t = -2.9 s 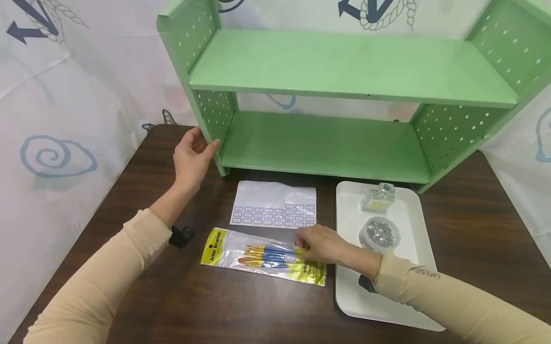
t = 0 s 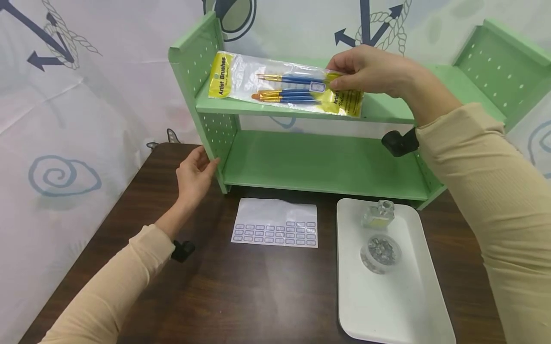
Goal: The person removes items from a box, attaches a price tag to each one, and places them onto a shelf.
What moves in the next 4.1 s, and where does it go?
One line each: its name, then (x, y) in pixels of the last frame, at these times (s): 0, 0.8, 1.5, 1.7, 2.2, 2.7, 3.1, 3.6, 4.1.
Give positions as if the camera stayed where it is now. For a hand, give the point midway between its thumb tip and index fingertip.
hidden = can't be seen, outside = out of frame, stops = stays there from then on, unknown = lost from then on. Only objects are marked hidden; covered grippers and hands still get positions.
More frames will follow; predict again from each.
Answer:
right hand: (321, 87) (319, 89) (315, 81) (315, 82) (318, 82) (343, 72) (394, 93) (439, 152) (436, 203)

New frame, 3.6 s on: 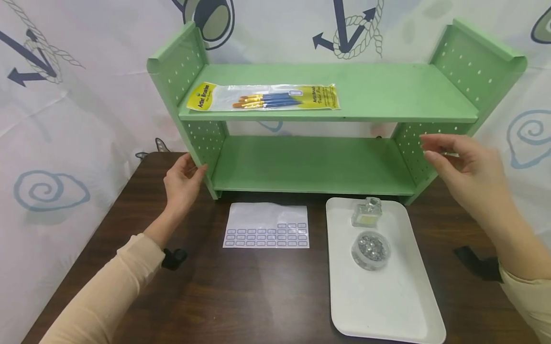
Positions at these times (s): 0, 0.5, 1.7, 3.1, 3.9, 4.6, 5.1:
left hand: (196, 159) (196, 159) (235, 200) (362, 243) (364, 243) stops
right hand: (414, 148) (418, 198) (399, 222) stops

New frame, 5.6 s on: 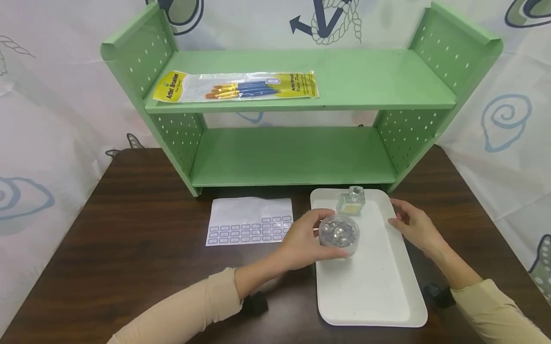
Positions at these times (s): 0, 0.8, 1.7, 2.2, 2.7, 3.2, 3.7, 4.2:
round clear container of silver pins: (338, 235) (274, 255) (265, 260) stops
left hand: (333, 232) (267, 252) (260, 258) (258, 257) (257, 257) (257, 257) (251, 244) (204, 206)

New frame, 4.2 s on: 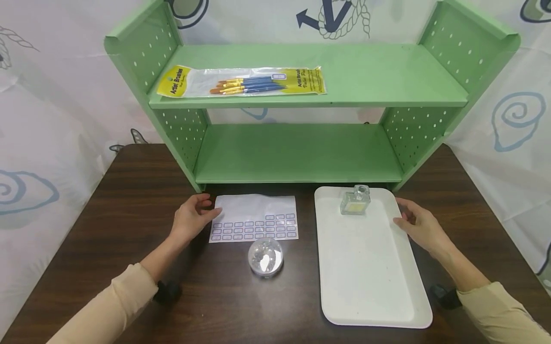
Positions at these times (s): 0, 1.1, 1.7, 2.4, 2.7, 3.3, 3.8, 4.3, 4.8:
right hand: (388, 209) (388, 209) (388, 209) (360, 182) (297, 195) (285, 201) (286, 200) (280, 204) (282, 203)

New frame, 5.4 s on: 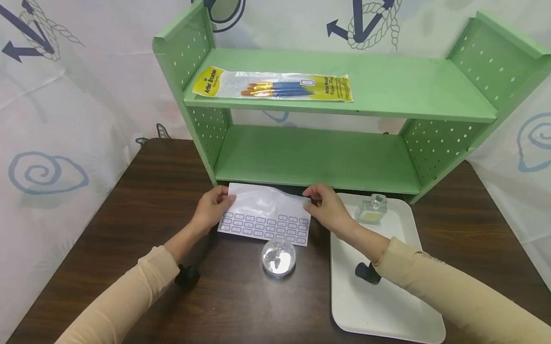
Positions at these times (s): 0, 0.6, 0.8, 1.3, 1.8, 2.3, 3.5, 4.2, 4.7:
white sheet of price labels: (266, 214) (270, 214) (271, 214) (271, 216) (273, 216) stops
left hand: (228, 197) (231, 196) (232, 195) (234, 194) (236, 195) stops
right hand: (298, 201) (278, 205) (277, 210) (277, 215) (280, 215) (281, 217) (285, 219) (285, 219) (286, 215)

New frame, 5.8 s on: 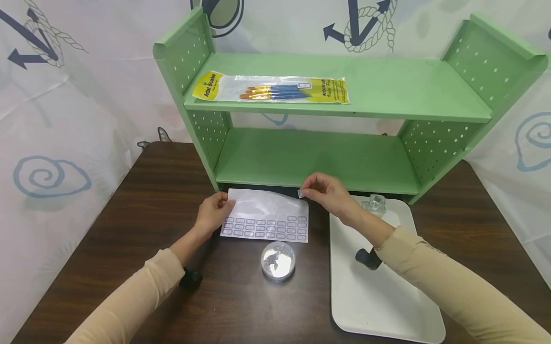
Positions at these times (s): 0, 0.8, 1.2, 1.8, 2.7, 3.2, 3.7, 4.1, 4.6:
small blue-bordered price label: (300, 193) (301, 207) (297, 214) (294, 227) (290, 235) (285, 258) (279, 277) stops
left hand: (226, 201) (225, 199) (252, 207) (285, 228) (278, 235) (272, 258) (264, 278) stops
right hand: (295, 192) (294, 207) (291, 215) (288, 225) (289, 237) (285, 260) (279, 277) stops

